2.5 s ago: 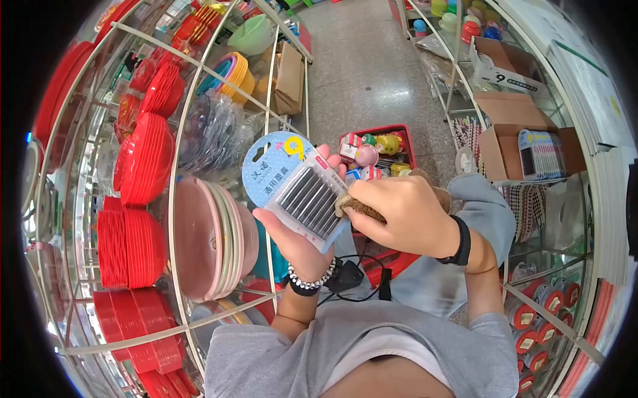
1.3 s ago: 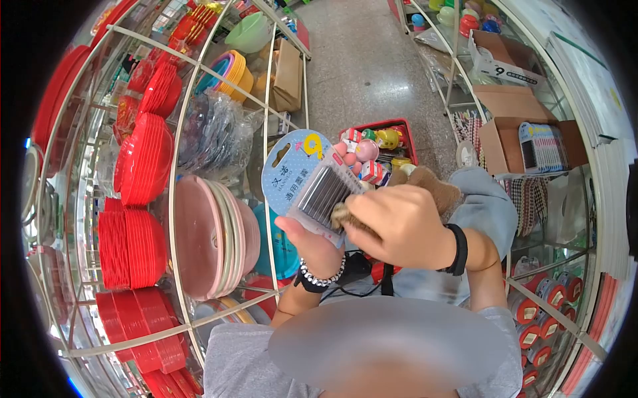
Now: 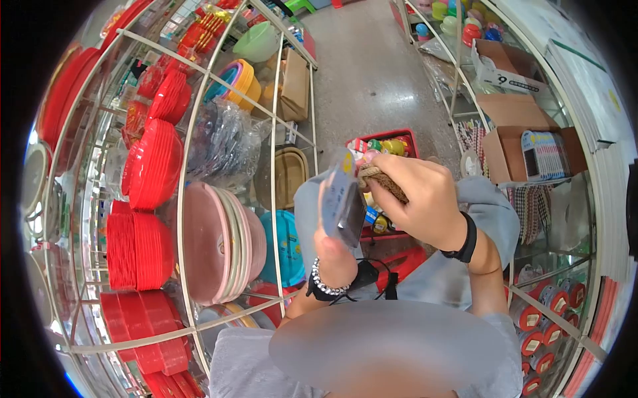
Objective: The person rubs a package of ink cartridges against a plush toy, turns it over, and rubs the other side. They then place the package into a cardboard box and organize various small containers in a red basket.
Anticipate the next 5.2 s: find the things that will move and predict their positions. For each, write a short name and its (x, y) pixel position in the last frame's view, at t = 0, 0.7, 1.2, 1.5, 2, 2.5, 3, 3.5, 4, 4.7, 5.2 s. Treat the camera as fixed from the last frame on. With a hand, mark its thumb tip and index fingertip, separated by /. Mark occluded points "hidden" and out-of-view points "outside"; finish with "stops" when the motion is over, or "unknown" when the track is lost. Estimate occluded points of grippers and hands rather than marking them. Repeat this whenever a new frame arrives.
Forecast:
blue blister pack of ink cartridges: (343, 199) (359, 198) (360, 200) (355, 208) (364, 196) (315, 198) (298, 198) (315, 168) (335, 138) (397, 156) (396, 165)
brown plush cloth: (384, 183) (367, 226) (368, 225) (385, 201) (371, 220) (353, 244) (362, 225) (383, 176) (404, 181) (419, 188) (397, 237)
left hand: (317, 244)/(336, 170) (342, 232)/(371, 188) (342, 239)/(368, 184) (327, 241)/(364, 188) (340, 231)/(374, 189) (287, 233)/(309, 163) (238, 234)/(295, 160) (272, 168)/(297, 141) (315, 129)/(291, 99) (383, 179)/(391, 109) (362, 143)/(391, 92)
right hand: (379, 185)/(377, 166) (371, 232)/(366, 213) (371, 232)/(372, 211) (379, 204)/(382, 185) (378, 229)/(377, 208) (351, 253)/(352, 238) (356, 232)/(360, 221) (369, 179)/(372, 168) (381, 188)/(382, 174) (394, 190)/(402, 178) (376, 247)/(390, 231)

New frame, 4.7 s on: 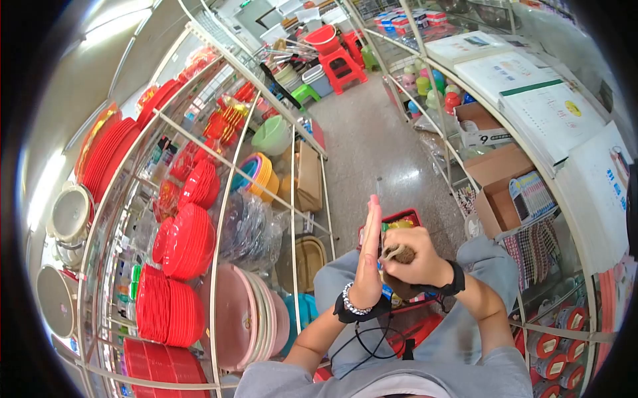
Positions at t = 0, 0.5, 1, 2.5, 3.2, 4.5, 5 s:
blue blister pack of ink cartridges: (380, 239) (380, 245) (385, 258) (392, 266) (398, 251) (387, 253) (385, 258)
brown plush cloth: (401, 259) (389, 296) (402, 294) (414, 309) (455, 253) (440, 258) (435, 260)
left hand: (368, 256)/(376, 205) (353, 235)/(374, 193) (370, 281)/(383, 216) (389, 265)/(385, 216) (407, 289)/(394, 247) (402, 294)/(404, 276) (400, 293)/(394, 270)
right hand: (383, 262)/(388, 254) (375, 305)/(383, 292) (382, 301)/(395, 289) (393, 318)/(402, 298) (429, 253)/(432, 245) (415, 259)/(420, 252) (410, 262)/(415, 254)

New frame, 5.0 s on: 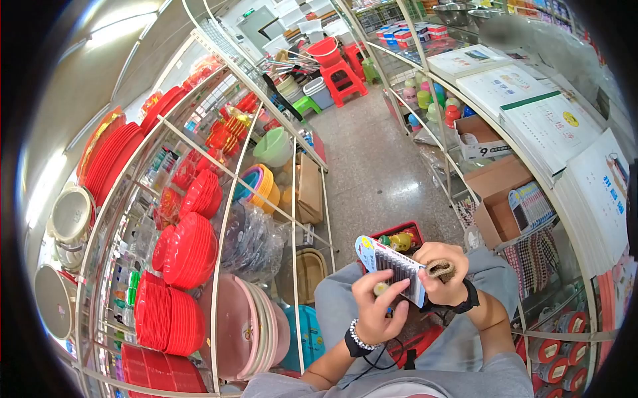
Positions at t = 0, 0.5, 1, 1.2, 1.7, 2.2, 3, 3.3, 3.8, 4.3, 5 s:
blue blister pack of ink cartridges: (392, 269) (388, 271) (388, 272) (386, 272) (385, 283) (388, 278) (389, 265) (398, 259) stops
brown plush cloth: (441, 270) (438, 270) (438, 270) (433, 272) (429, 284) (429, 284) (435, 276) (451, 268) (453, 270) (453, 272) (452, 275)
left hand: (405, 302)/(400, 280) (391, 305)/(370, 295) (404, 301)/(395, 286) (405, 305)/(406, 297) (376, 284)/(378, 281) (390, 288)/(384, 280) (385, 276)/(381, 267) (393, 274)/(392, 264) (393, 274)/(393, 263) (392, 276)/(387, 262) (397, 277)/(400, 269)
right hand: (417, 273)/(421, 265) (415, 274)/(420, 266) (415, 274)/(420, 266) (412, 277)/(417, 269) (407, 286)/(410, 279) (408, 284)/(412, 278) (412, 276)/(418, 267) (424, 270)/(427, 260) (425, 271)/(430, 262) (425, 271)/(429, 263) (423, 274)/(429, 267)

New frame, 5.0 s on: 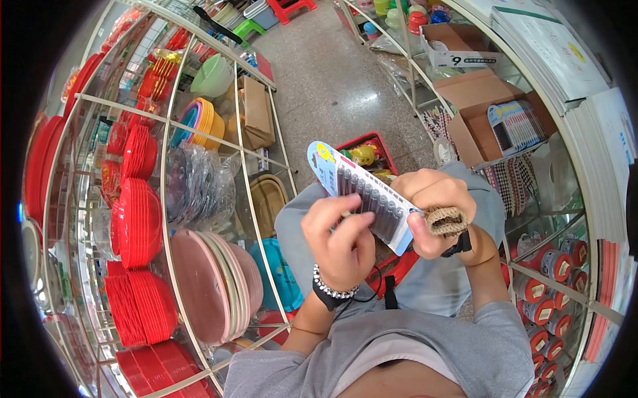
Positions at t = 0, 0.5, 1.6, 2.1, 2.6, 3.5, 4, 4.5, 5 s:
blue blister pack of ink cartridges: (363, 195) (362, 196) (363, 194) (361, 193) (359, 192) (338, 206) (363, 237) hidden hidden
brown plush cloth: (446, 221) (446, 222) (432, 217) (430, 216) (428, 216) (374, 221) (374, 233) (383, 233) (385, 233)

